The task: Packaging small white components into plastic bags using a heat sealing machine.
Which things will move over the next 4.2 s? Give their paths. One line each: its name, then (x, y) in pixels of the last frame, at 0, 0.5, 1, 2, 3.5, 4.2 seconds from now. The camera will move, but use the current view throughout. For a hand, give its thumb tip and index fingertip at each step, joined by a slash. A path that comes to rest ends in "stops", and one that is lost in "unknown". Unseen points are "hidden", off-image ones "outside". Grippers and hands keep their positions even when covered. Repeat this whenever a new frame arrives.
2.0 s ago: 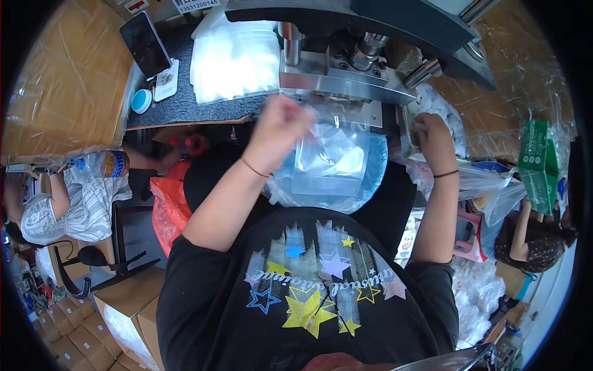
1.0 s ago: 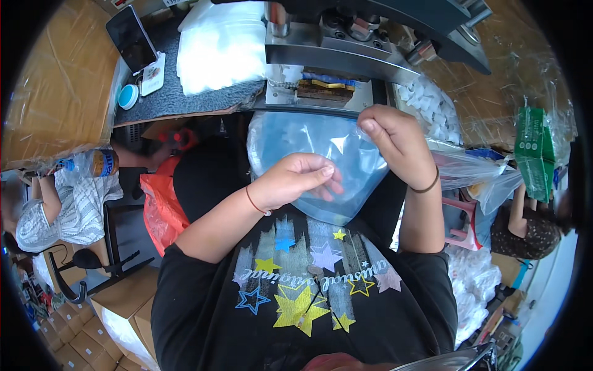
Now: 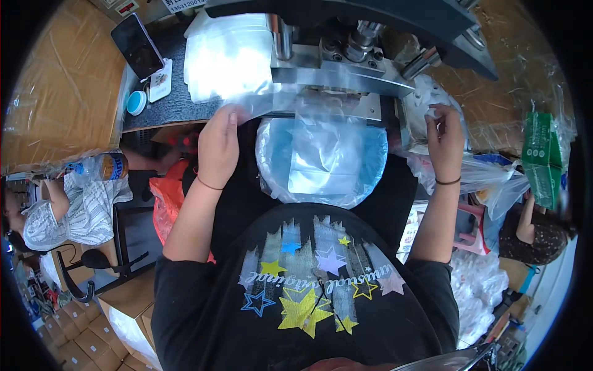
clear plastic pouch: (259, 104) (339, 152) (353, 173) (354, 181) hidden hidden
clear plastic pouch: hidden hidden hidden hidden (353, 177) (326, 144)
white plastic spout: (432, 113) (378, 125) (366, 133) (368, 135) hidden hidden
left hand: (250, 120)/(248, 109) (311, 163)/(312, 160) (340, 178)/(344, 183) (340, 185)/(346, 182) (342, 181)/(349, 184) (251, 97)/(241, 69)
right hand: (428, 119)/(435, 107) (374, 128)/(374, 120) (380, 128)/(383, 126) (405, 122)/(405, 106) (378, 133)/(375, 126) (421, 115)/(426, 104)

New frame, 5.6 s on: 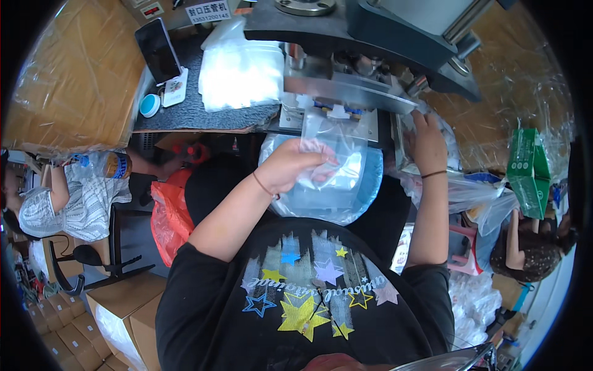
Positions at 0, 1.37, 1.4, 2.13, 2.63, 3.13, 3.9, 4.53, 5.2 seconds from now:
clear plastic pouch: hidden hidden hidden hidden (262, 119) (343, 186) (329, 163) hidden hidden
clear plastic pouch: hidden hidden hidden hidden hidden hidden (237, 83) (298, 142) (358, 203)
white plastic spout: hidden (364, 145) (364, 140) (339, 114) hidden hidden hidden hidden hidden
white plastic spout: hidden hidden hidden hidden hidden hidden hidden (404, 145) (372, 168)
left hand: (326, 158)/(333, 157) (312, 175)/(309, 175) (316, 176)/(315, 179) (327, 153)/(332, 146) (254, 135)/(255, 125) (333, 184)/(336, 189) (262, 114)/(249, 89) (278, 148)/(278, 146) (351, 195)/(355, 205)
right hand: (413, 135)/(414, 118) (358, 147)/(361, 145) (358, 145)/(362, 143) (412, 140)/(411, 128) (410, 143)/(413, 136) (365, 154)/(360, 146) (425, 154)/(429, 141) (405, 146)/(405, 136) (375, 168)/(377, 166)

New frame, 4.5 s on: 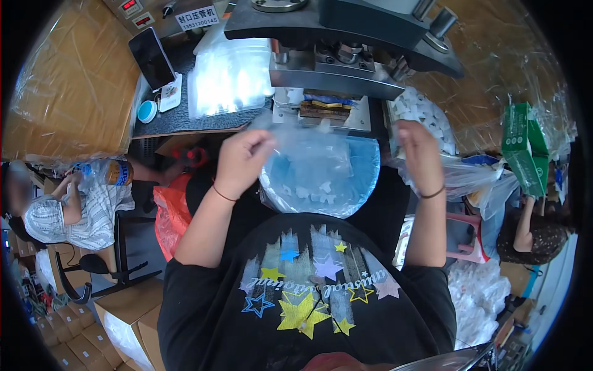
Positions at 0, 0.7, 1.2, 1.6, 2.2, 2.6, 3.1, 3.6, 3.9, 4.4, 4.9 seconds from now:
clear plastic pouch: (292, 136) (354, 193) (346, 187) (324, 152) (324, 152) hidden hidden hidden hidden hidden hidden
clear plastic pouch: hidden hidden hidden hidden (297, 133) (345, 179) (327, 151) (327, 155) hidden hidden hidden
clear plastic pouch: hidden hidden hidden hidden hidden hidden hidden (245, 123) (315, 148) (347, 173) (342, 176)
white plastic spout: (397, 133) (365, 157) (362, 148) hidden hidden hidden hidden hidden hidden hidden hidden
white plastic spout: hidden hidden hidden hidden (361, 152) (360, 139) (329, 103) hidden hidden hidden hidden
white plastic spout: hidden hidden hidden hidden hidden hidden hidden hidden (350, 146) (378, 138) (364, 151)
left hand: (272, 144)/(272, 142) (347, 186)/(352, 196) (339, 189)/(346, 184) (294, 126)/(289, 112) (275, 142)/(274, 145) (334, 177)/(335, 183) (321, 153)/(328, 146) (248, 127)/(245, 112) (287, 150)/(289, 153) (331, 174)/(335, 177) (331, 181)/(333, 187)
right hand: (398, 133)/(397, 124) (368, 156)/(371, 154) (408, 124)/(406, 111) (410, 128)/(413, 115) (366, 152)/(372, 148) (357, 137)/(362, 133) (407, 133)/(402, 122) (419, 129)/(417, 115) (357, 140)/(356, 133) (381, 134)/(373, 133) (369, 147)/(370, 145)

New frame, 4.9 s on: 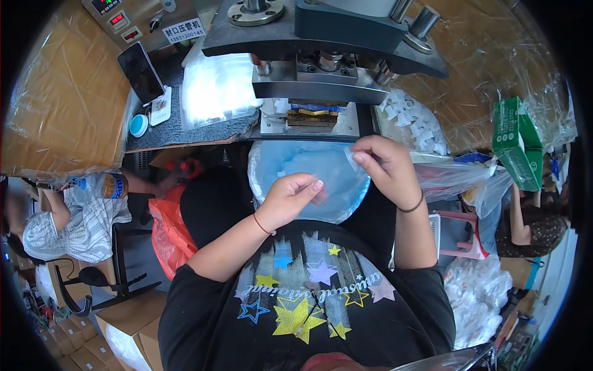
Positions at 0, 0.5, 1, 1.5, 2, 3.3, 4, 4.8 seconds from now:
clear plastic pouch: (332, 182) (324, 174) (314, 158) hidden hidden hidden hidden hidden
clear plastic pouch: hidden hidden (220, 93) (311, 155) (337, 192) hidden hidden hidden
white plastic spout: (352, 156) (329, 126) hidden hidden hidden hidden hidden hidden
left hand: (321, 187)/(324, 193) (317, 176)/(322, 176) (242, 111)/(226, 90) (283, 164)/(284, 162) (329, 193)/(336, 192) (303, 178)/(303, 181) (307, 153)/(311, 148) (276, 158)/(279, 161)
right hand: (357, 153)/(358, 150) (405, 132)/(404, 121) (406, 133)/(405, 121) (340, 150)/(343, 142) (373, 138)/(370, 126) (322, 139)/(326, 131) (394, 130)/(395, 111) (348, 142)/(342, 137)

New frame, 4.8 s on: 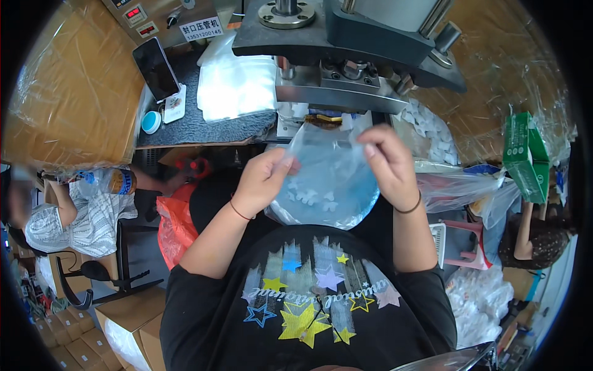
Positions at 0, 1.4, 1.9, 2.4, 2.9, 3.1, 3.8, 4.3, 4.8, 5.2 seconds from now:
clear plastic pouch: (322, 156) (346, 196) (325, 170) (325, 170) hidden hidden hidden hidden hidden hidden
clear plastic pouch: hidden hidden (238, 91) (301, 153) (350, 198) (336, 179) (326, 167) hidden hidden hidden
clear plastic pouch: hidden hidden hidden hidden hidden hidden (247, 133) (341, 180) (333, 168) (327, 168)
white plastic spout: (358, 138) (362, 158) hidden hidden hidden hidden hidden hidden hidden hidden
white plastic spout: hidden hidden hidden (370, 156) (360, 166) (343, 135) hidden hidden hidden hidden
white plastic spout: hidden hidden hidden hidden hidden hidden hidden (343, 149) (335, 120) hidden
left hand: (292, 163)/(295, 166) (342, 201)/(348, 203) (273, 114)/(264, 98) (279, 160)/(281, 158) (342, 200)/(348, 202) (332, 183)/(338, 179) (257, 140)/(259, 132) (326, 181)/(329, 184) (329, 160)/(334, 159) (259, 118)/(255, 99)
right hand: (366, 151)/(360, 145) (399, 143)/(395, 132) (415, 137)/(417, 129) (379, 153)/(378, 146) (363, 160)/(363, 154) (406, 133)/(404, 119) (415, 138)/(418, 127) (350, 150)/(351, 141) (408, 142)/(404, 130) (410, 137)/(412, 131)

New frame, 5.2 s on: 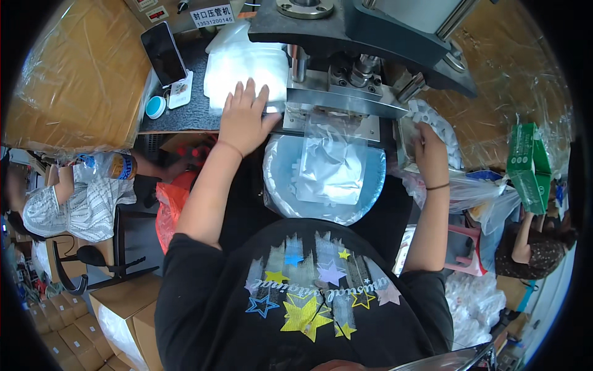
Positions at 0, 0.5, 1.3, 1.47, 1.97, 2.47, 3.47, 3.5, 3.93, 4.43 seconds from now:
clear plastic pouch: (246, 83) (332, 159) (335, 158) (334, 160) (334, 160) hidden hidden hidden hidden hidden
clear plastic pouch: hidden hidden hidden hidden (274, 119) (347, 182) (332, 161) (332, 161) hidden hidden
clear plastic pouch: hidden hidden hidden hidden hidden hidden (254, 121) (269, 116) (340, 171) (338, 161)
white plastic spout: hidden (359, 140) (343, 113) hidden hidden hidden hidden hidden hidden hidden
white plastic spout: hidden hidden hidden hidden hidden hidden (396, 150) (392, 150) (346, 138) (344, 111)
left hand: (266, 108)/(264, 88) (305, 162)/(307, 160) (331, 146)/(336, 142) (320, 134)/(319, 128) (257, 129)/(260, 123) (335, 181)/(343, 186) (265, 130)/(267, 120) (264, 131)/(266, 122) (325, 175)/(327, 178) (334, 152)/(339, 151)
right hand: (416, 138)/(418, 131) (359, 147)/(358, 139) (419, 140)/(423, 132) (418, 139)/(423, 132) (426, 134)/(427, 126) (371, 150)/(369, 142) (396, 151)/(395, 143) (391, 151)/(390, 143) (351, 139)/(356, 136) (420, 142)/(416, 131)

